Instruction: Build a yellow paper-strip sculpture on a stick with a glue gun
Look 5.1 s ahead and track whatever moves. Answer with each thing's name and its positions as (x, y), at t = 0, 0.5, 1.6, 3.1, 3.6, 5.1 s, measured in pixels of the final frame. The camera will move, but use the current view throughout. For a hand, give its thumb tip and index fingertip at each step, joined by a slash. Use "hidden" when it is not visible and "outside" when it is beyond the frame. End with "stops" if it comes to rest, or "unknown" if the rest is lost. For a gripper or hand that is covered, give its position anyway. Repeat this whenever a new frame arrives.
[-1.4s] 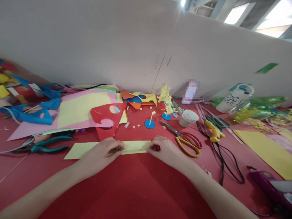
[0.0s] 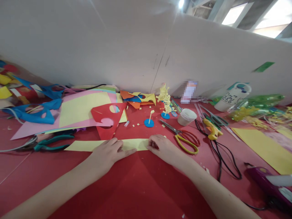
pale yellow paper strip: (112, 145) (112, 145) (112, 145) (124, 160) stops
left hand: (117, 150)/(136, 150) (118, 150)/(137, 150) (116, 150)/(136, 150) (118, 163)/(121, 162) (118, 167)/(127, 170) (103, 166)/(110, 170)
right hand: (149, 147)/(151, 148) (144, 154)/(140, 154) (159, 141)/(169, 150) (140, 165)/(142, 164) (142, 167)/(130, 171) (145, 168)/(128, 171)

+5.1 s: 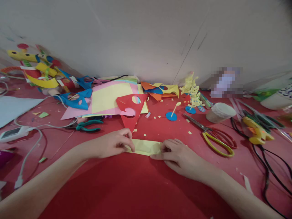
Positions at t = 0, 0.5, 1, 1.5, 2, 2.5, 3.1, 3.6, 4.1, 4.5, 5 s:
pale yellow paper strip: (148, 148) (150, 147) (151, 148) (151, 148) (162, 148) stops
left hand: (128, 149)/(133, 154) (128, 150)/(137, 156) (130, 152)/(136, 159) (130, 152)/(137, 155) (147, 159)/(148, 158) (135, 160)/(137, 157) (132, 158)/(133, 157) (131, 158)/(134, 156) (126, 160)/(127, 154) stops
right hand: (166, 158)/(150, 158) (165, 158)/(151, 158) (146, 165)/(138, 155) (157, 162)/(153, 157) (155, 166)/(149, 164) (157, 162)/(150, 161) (157, 163)/(151, 162) (150, 173)/(140, 162) (150, 171)/(140, 161) (153, 170)/(143, 162) (170, 164)/(162, 160)

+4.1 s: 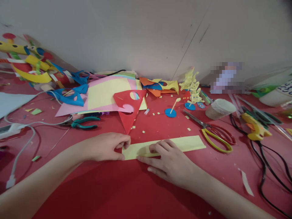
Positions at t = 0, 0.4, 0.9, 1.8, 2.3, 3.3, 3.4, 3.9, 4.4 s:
left hand: (124, 158)/(124, 152) (122, 157)/(125, 152) (123, 156)/(124, 151) (124, 150)/(123, 150) (123, 150)/(123, 150) (151, 160)/(157, 163) (151, 159)/(156, 163) (151, 160)/(155, 161) (151, 159)/(155, 159)
right hand: (148, 168)/(138, 159) (152, 168)/(142, 159) (169, 161)/(161, 157) (198, 153)/(189, 149) (208, 147)/(205, 151) (161, 153)/(161, 150) (162, 153)/(162, 150) (173, 150)/(174, 147) (182, 147)/(183, 145)

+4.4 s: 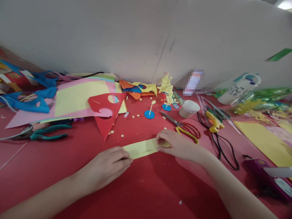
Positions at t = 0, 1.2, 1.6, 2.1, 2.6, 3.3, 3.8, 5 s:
pale yellow paper strip: (137, 150) (137, 148) (137, 148) (133, 149) (132, 143) (134, 105) (137, 135) (123, 100)
left hand: (128, 165)/(133, 164) (138, 168)/(145, 155) (136, 167)/(144, 154) (126, 164)/(132, 148) (121, 143)/(124, 145) (133, 73)/(137, 85) (147, 124)/(150, 102) (116, 66)/(118, 74)
right hand: (158, 148)/(159, 146) (166, 146)/(171, 140) (172, 142)/(177, 137) (150, 149)/(150, 140) (141, 151)/(142, 144) (149, 100)/(152, 107) (160, 85)/(162, 96) (143, 111)/(146, 117)

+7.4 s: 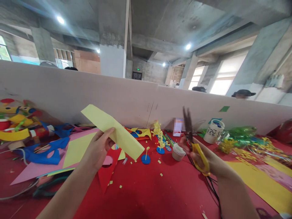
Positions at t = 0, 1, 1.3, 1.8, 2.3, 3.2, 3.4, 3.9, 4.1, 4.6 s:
pale yellow paper strip: (115, 130) (107, 127) (108, 128) (109, 129) (109, 129) (110, 129) (110, 130) (109, 130) (108, 130) (113, 131)
left hand: (116, 128)/(116, 125) (108, 125)/(109, 121) (109, 125)/(109, 120) (109, 125)/(109, 120) (110, 125)/(109, 120) (110, 125)/(109, 120) (109, 125)/(109, 119) (108, 125)/(107, 119) (108, 125)/(108, 120) (117, 130)/(118, 124)

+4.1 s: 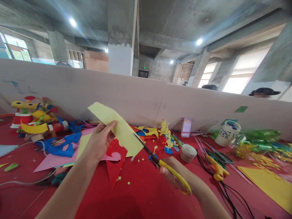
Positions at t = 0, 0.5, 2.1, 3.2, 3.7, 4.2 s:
pale yellow paper strip: (118, 127) (122, 128) (126, 131) (129, 133) (123, 129) (125, 132)
left hand: (118, 122)/(117, 116) (126, 127)/(127, 121) (127, 128)/(128, 121) (130, 133)/(132, 125) (124, 125)/(122, 116) (126, 127)/(127, 122)
right hand: (160, 168)/(168, 177) (163, 169)/(163, 182) (162, 169)/(164, 181) (163, 167)/(162, 173) (157, 171)/(162, 177) (158, 170)/(158, 181)

